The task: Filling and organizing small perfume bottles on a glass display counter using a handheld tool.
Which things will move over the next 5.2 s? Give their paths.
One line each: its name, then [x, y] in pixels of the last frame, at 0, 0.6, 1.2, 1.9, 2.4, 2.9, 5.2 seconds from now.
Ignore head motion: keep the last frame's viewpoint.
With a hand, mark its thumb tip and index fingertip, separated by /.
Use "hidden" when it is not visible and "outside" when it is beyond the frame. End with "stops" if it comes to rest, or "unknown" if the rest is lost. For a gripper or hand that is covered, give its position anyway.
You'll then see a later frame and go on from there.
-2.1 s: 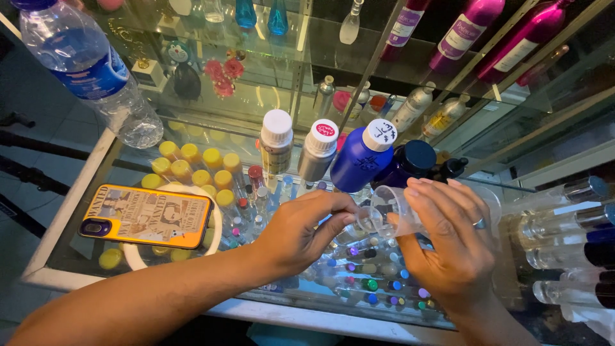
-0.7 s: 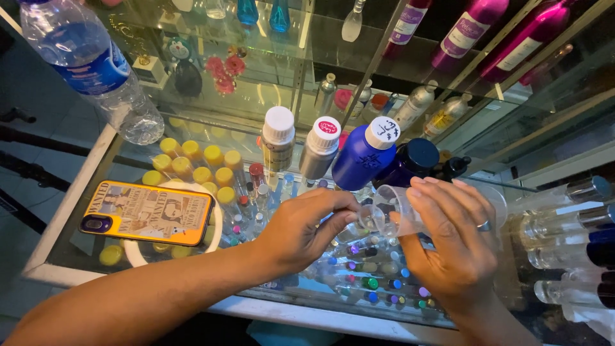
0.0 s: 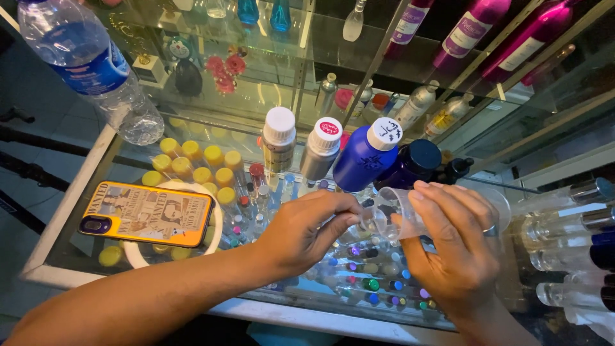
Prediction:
clear plastic measuring cylinder: [432, 212] [434, 213] [436, 213] [444, 212] [446, 211] stops
left hand: [354, 221]/[359, 214] [353, 220]/[358, 214] [354, 221]/[358, 214] [354, 223]/[358, 216] [352, 229]/[361, 215] [363, 237]/[355, 208] unknown
right hand: [398, 212]/[413, 195] [400, 210]/[414, 197] [400, 211]/[419, 200] [405, 211]/[409, 207] [412, 205]/[404, 208] [419, 206]/[400, 209] [405, 204]/[412, 210]

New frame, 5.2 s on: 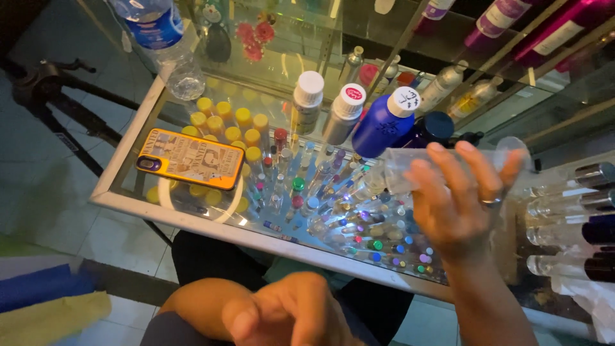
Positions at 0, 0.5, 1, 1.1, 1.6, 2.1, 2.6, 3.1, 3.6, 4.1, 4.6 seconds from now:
clear plastic measuring cylinder: [450, 168] [453, 177] [467, 264] [412, 269] [283, 212] [265, 99] [271, 98] stops
clear glass perfume bottle: [353, 195] [353, 195] [353, 195] [353, 195] [353, 195] [353, 195] [353, 195] [353, 195] [363, 189] stops
small clear plastic funnel: [371, 180] [371, 180] [371, 180] [371, 180] [371, 180] [371, 180] [371, 180] [371, 180] [381, 178] [382, 178] [389, 175]
right hand: [414, 164]/[419, 167] [419, 178]/[438, 172] [437, 278]/[498, 240] [387, 291]/[404, 248] [395, 273]/[401, 246] [395, 263]/[397, 248] [407, 261]/[399, 249] [421, 220]/[453, 177] [388, 194]/[393, 172] [387, 182]/[386, 182] [393, 182]/[393, 180]

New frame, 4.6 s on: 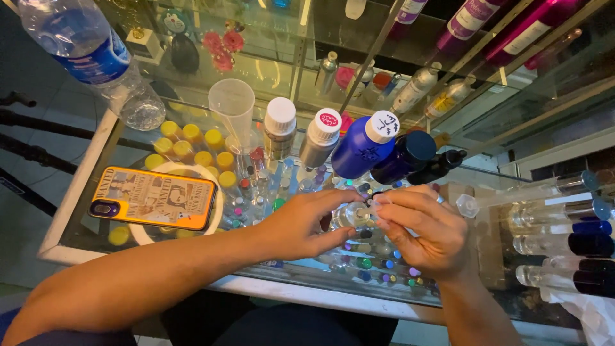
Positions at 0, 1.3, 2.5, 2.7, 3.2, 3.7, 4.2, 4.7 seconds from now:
clear glass perfume bottle: [348, 217] [349, 217] [345, 215] [346, 217] [338, 224] [336, 225] [342, 227] [344, 229]
small clear plastic funnel: [371, 206] [447, 190] [454, 174] [451, 177] [443, 184] stops
small spray pump with tube: hidden hidden hidden hidden hidden [401, 211] [420, 229] [404, 231]
left hand: [352, 227]/[366, 193] [353, 230]/[363, 199] [347, 230]/[359, 199] [346, 232]/[358, 201] [343, 239]/[358, 213] [340, 240]/[355, 211] [345, 248]/[362, 212] [342, 247]/[363, 211]
right hand: [376, 216]/[375, 215] [450, 195]/[468, 196] [457, 191]/[463, 186] [424, 201]/[430, 204] [352, 230]/[354, 224] [405, 218]/[399, 217] [424, 232]/[435, 226] [406, 241]/[409, 239]

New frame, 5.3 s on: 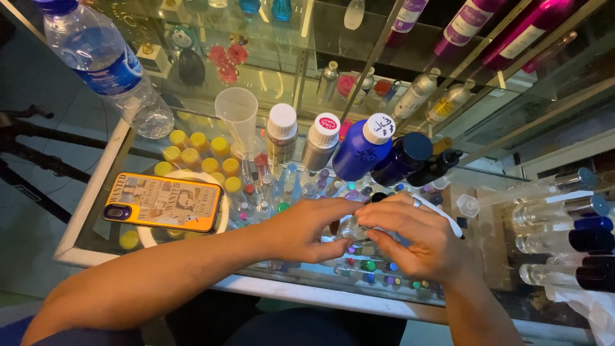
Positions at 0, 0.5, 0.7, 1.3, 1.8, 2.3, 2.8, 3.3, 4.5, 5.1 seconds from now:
black perfume bottle cap: [379, 198] [379, 198] [379, 198] [379, 198] [379, 198] [375, 205] [396, 204] [379, 209] [376, 217] [374, 219]
right hand: [365, 228]/[358, 222] [360, 232]/[355, 225] [360, 233]/[352, 223] [357, 233]/[349, 221] [359, 230]/[351, 219] [375, 215]/[368, 198] [398, 221]/[392, 193] [382, 222]/[391, 189] [382, 226]/[378, 205] [382, 229]/[380, 198]

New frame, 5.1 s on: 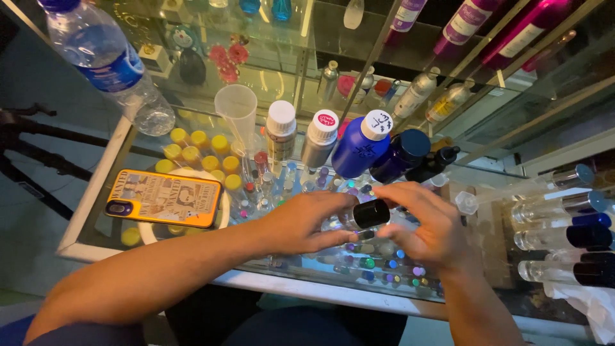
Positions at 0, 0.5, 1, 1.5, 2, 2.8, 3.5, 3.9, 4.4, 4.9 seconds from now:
clear glass perfume bottle: [346, 220] [278, 217] [282, 205] [326, 210] [342, 234] [243, 205] [121, 143] [124, 141] stops
black perfume bottle cap: [371, 213] [277, 184] [295, 169] [342, 172] [356, 194] [244, 189] [92, 120] stops
left hand: [352, 236]/[361, 206] [289, 236]/[309, 193] [300, 214]/[315, 175] [325, 179]/[354, 206] [339, 209]/[371, 205] [270, 233]/[267, 197] [128, 142]/[111, 129] [132, 140]/[113, 127] [116, 140]/[63, 117] [198, 222]/[187, 235]
right hand: [379, 223]/[377, 193] [414, 211]/[382, 212] [374, 216]/[362, 210] [341, 267]/[380, 182] [332, 273]/[359, 205] [355, 255]/[387, 211] [347, 241]/[346, 222] [343, 241]/[341, 219] [356, 234]/[342, 213] [363, 221]/[337, 230]

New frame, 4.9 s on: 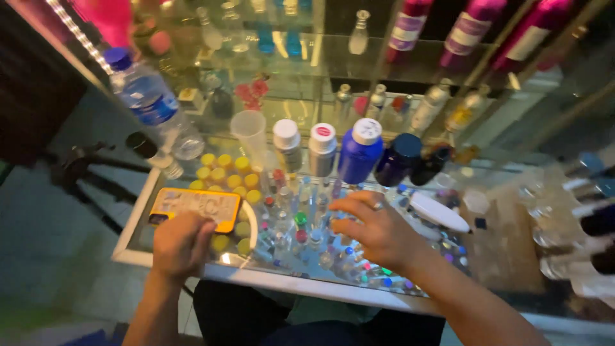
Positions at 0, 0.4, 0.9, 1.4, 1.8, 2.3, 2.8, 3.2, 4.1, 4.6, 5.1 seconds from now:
phone in orange case: [195, 210] [195, 210] [195, 210] [195, 210] [195, 210] [195, 210] [198, 221] [290, 262] [275, 240] [234, 227] [225, 225]
left hand: [215, 224]/[208, 236] [273, 259]/[255, 249] [253, 240]/[246, 253] [265, 247]/[259, 243] [302, 266]/[287, 209] [247, 241]/[234, 187] [213, 248]/[227, 198] [290, 299]/[315, 270] [300, 295]/[293, 223] [242, 266]/[238, 211] [234, 241]/[236, 220]
right hand: [360, 220]/[336, 228] [330, 243]/[343, 236] [343, 234]/[367, 250] [398, 267]/[391, 269] [430, 280]/[461, 249] [433, 260]/[471, 238] [379, 280]/[387, 279] [311, 290]/[320, 243] [316, 303]/[333, 272] [366, 275]/[370, 256] [362, 272]/[366, 254]

